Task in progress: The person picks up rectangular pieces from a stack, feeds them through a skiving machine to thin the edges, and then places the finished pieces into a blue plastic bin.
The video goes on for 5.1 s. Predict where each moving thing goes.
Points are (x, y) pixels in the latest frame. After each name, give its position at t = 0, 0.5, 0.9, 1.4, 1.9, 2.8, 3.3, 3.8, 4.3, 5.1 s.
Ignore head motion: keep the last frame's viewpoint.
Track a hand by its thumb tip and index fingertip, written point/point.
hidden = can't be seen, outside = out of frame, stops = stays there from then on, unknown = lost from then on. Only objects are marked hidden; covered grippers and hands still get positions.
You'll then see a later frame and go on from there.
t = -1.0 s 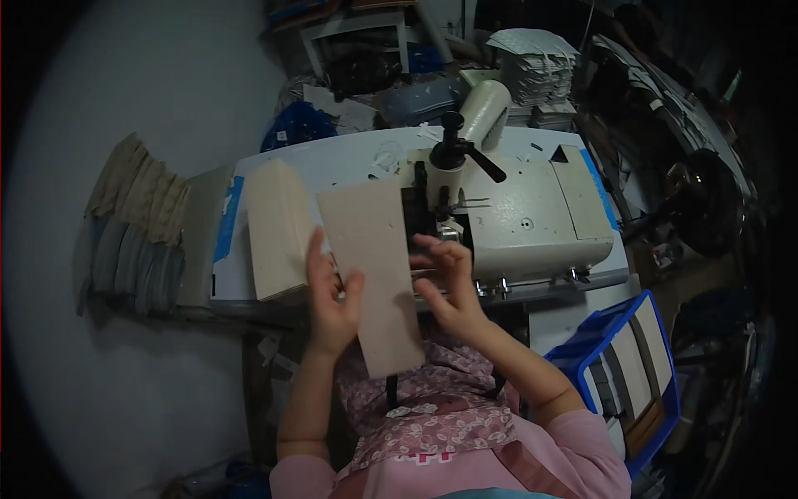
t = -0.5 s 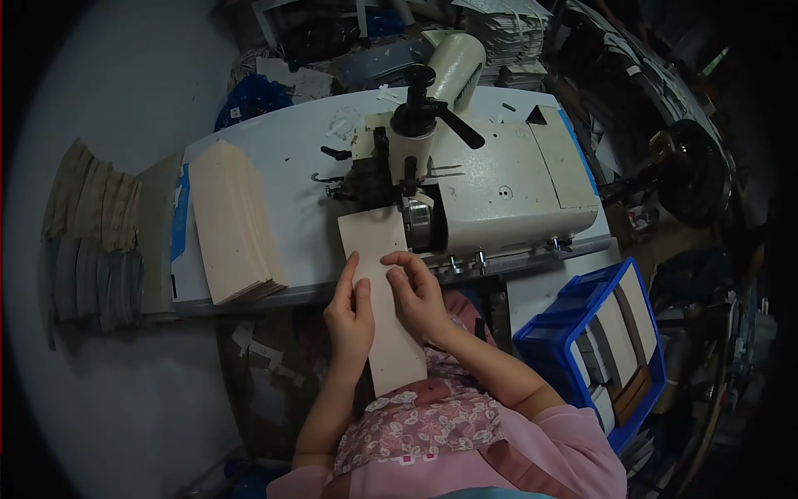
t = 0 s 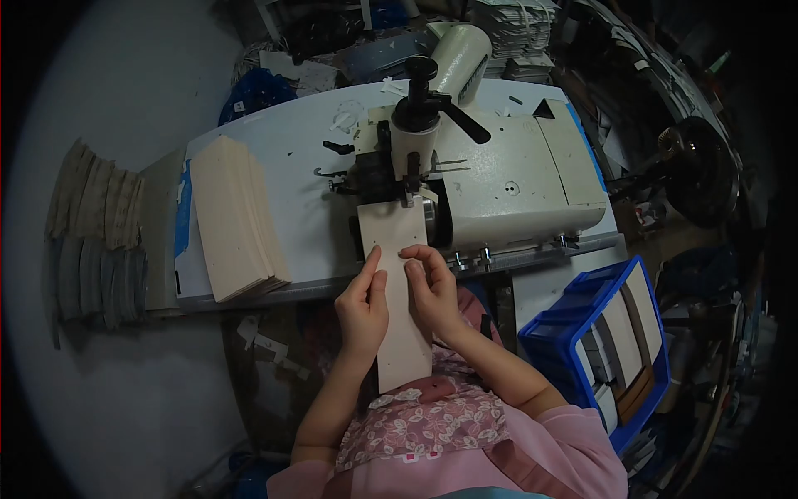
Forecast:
beige rectangular strip: (399, 289) (408, 309) (367, 278) (388, 298) (470, 276) (551, 181) stops
beige rectangular strip: (227, 220) (227, 220) (227, 220) (227, 220) (227, 220) (228, 221) (391, 301) (455, 282) (405, 296) (392, 300)
left hand: (382, 274)/(376, 250) (462, 310)/(465, 295) (357, 297)/(306, 264) (368, 280)/(359, 255) (444, 266)/(442, 236) (220, 242)/(192, 221) (373, 292)/(357, 264) (440, 272)/(430, 242) (441, 347)/(451, 339) (367, 272)/(358, 248)
right hand: (410, 262)/(407, 253) (463, 317)/(513, 245) (404, 332)/(409, 282) (394, 279)/(389, 260) (496, 253)/(493, 239) (527, 171)/(530, 152) (390, 276)/(385, 267) (468, 257)/(472, 242) (428, 285)/(412, 283) (395, 265)/(391, 253)

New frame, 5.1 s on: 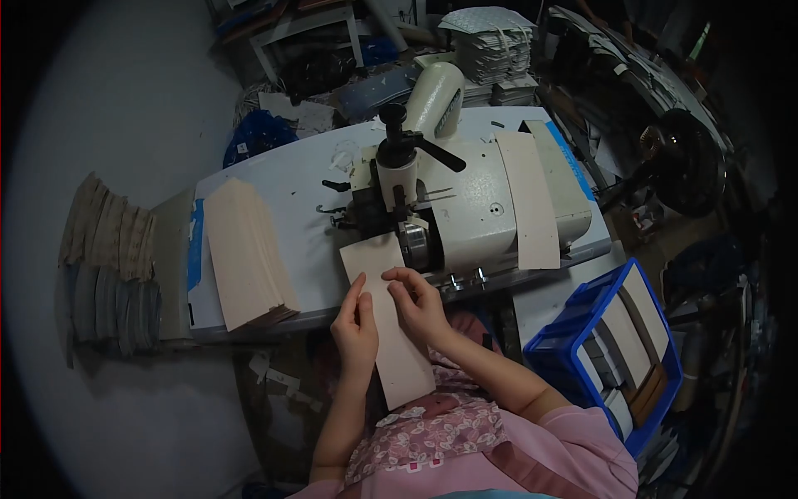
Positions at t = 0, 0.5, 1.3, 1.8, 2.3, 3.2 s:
beige rectangular strip: (391, 319) (443, 301) (529, 196) (533, 178) stops
beige rectangular strip: (242, 254) (242, 254) (243, 255) (255, 258) (388, 322) (404, 305)
left hand: (367, 295)/(358, 274) (431, 285)/(429, 264) (220, 251)/(201, 256) (241, 275)/(205, 245) (367, 316)/(356, 291) (455, 342)/(458, 336)
right hand: (392, 288)/(388, 277) (461, 264)/(457, 257) (506, 181)/(519, 159) (481, 194)/(482, 175) (389, 302)/(382, 296) (452, 301)/(460, 261)

